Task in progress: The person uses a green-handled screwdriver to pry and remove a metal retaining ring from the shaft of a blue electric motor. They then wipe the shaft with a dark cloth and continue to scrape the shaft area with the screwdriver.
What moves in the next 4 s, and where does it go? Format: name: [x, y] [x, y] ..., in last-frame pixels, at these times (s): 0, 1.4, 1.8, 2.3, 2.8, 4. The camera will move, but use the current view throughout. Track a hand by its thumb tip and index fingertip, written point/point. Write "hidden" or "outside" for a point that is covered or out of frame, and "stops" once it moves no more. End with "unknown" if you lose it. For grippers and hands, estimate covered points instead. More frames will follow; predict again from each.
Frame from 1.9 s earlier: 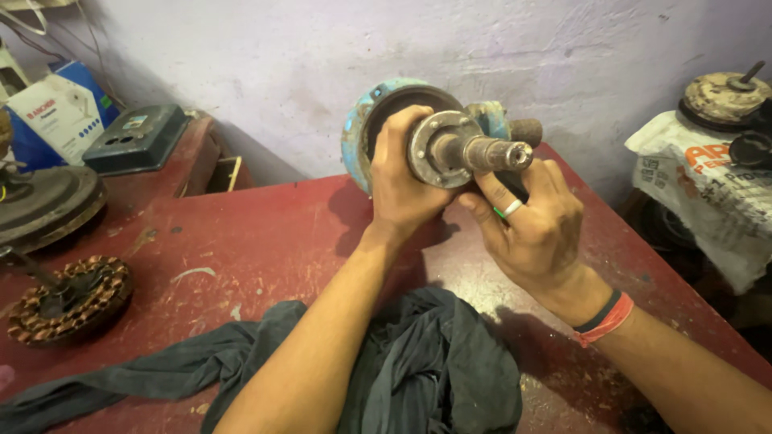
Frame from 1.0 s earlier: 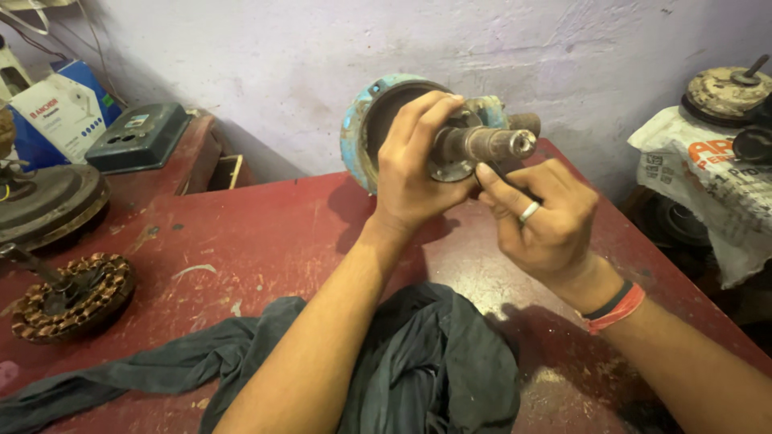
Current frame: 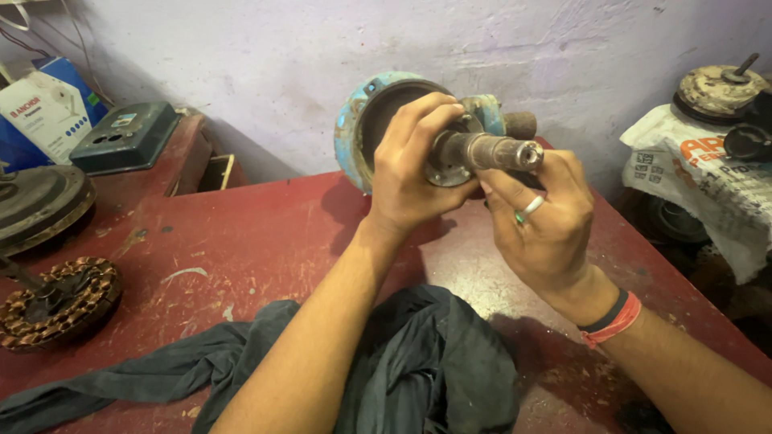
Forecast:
dark strip of sandpaper: [526, 181] [530, 187] [532, 185] [530, 196] hidden hidden
left hand: [481, 164]/[458, 106] [482, 164]/[461, 107] [483, 166]/[462, 107] [486, 168]/[464, 108] [483, 173]/[467, 112] [513, 196]/[499, 138]
right hand: [487, 180]/[480, 160] [492, 159]/[499, 146] [493, 170]/[500, 153] [496, 160]/[505, 147] [498, 160]/[504, 159] [564, 155]/[557, 158]

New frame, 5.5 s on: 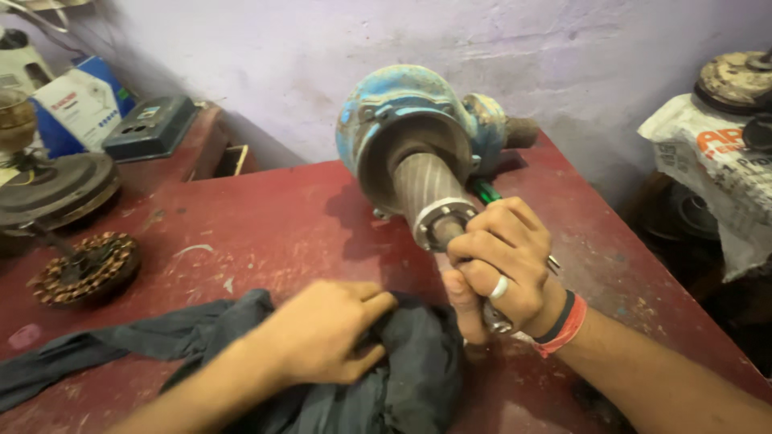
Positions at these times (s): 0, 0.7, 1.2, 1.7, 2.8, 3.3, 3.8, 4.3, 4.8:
blue pump motor with rotor shaft: [420, 154] [407, 173] [399, 170] [413, 177] [403, 166] [392, 168] [390, 161] stops
dark grey cloth: [320, 380] [296, 360] [297, 349] [279, 337] [294, 335] stops
green-handled screwdriver: [491, 197] [491, 197] [491, 197] [491, 197] [529, 223] [508, 142] [468, 165] [485, 166] [452, 188]
left hand: [380, 350]/[383, 307] [380, 304]/[362, 283] [312, 280]/[330, 266] [308, 252]/[325, 228] [407, 222]/[400, 180] [411, 255]/[400, 182] [416, 271]/[408, 185] [425, 277]/[422, 205] [403, 219]/[404, 194]
right hand: [446, 265]/[464, 273] [393, 355]/[418, 356] [384, 351]/[410, 356] [425, 393]/[408, 358] [559, 236]/[562, 232] [519, 162]/[509, 167] [470, 185]/[462, 183] [458, 226]/[458, 206] [432, 269]/[435, 254]

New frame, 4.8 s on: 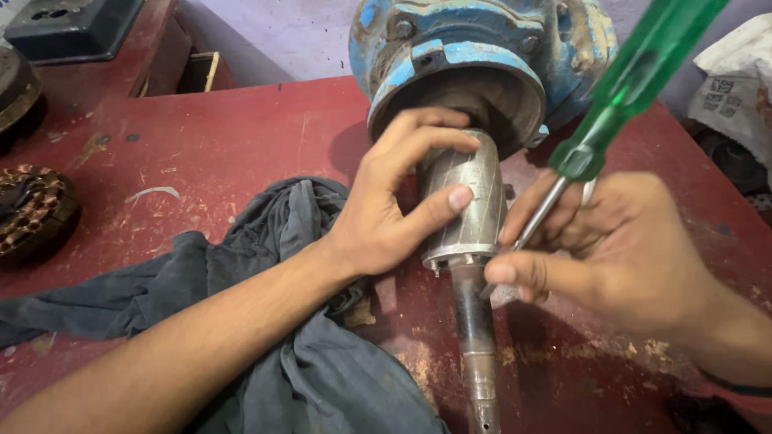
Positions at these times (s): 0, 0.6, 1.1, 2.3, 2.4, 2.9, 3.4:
blue pump motor with rotor shaft: [458, 96] [456, 97] [458, 104] [460, 92] [455, 102] [461, 107] [460, 68]
green-handled screwdriver: [581, 154] [571, 160] [559, 163] [695, 174] [653, 202] [546, 151] [532, 104]
left hand: [464, 194]/[462, 152] [464, 183]/[453, 150] [454, 173]/[455, 147] [426, 108]/[350, 36] [419, 104]/[357, 33] [422, 102]/[382, 31] [419, 55]/outside
right hand: [502, 274]/[504, 249] [498, 266]/[501, 256] [494, 261]/[495, 260] [610, 132]/[576, 128] [612, 125]/[586, 112] [516, 72]/[533, 85] [509, 28]/[531, 36]

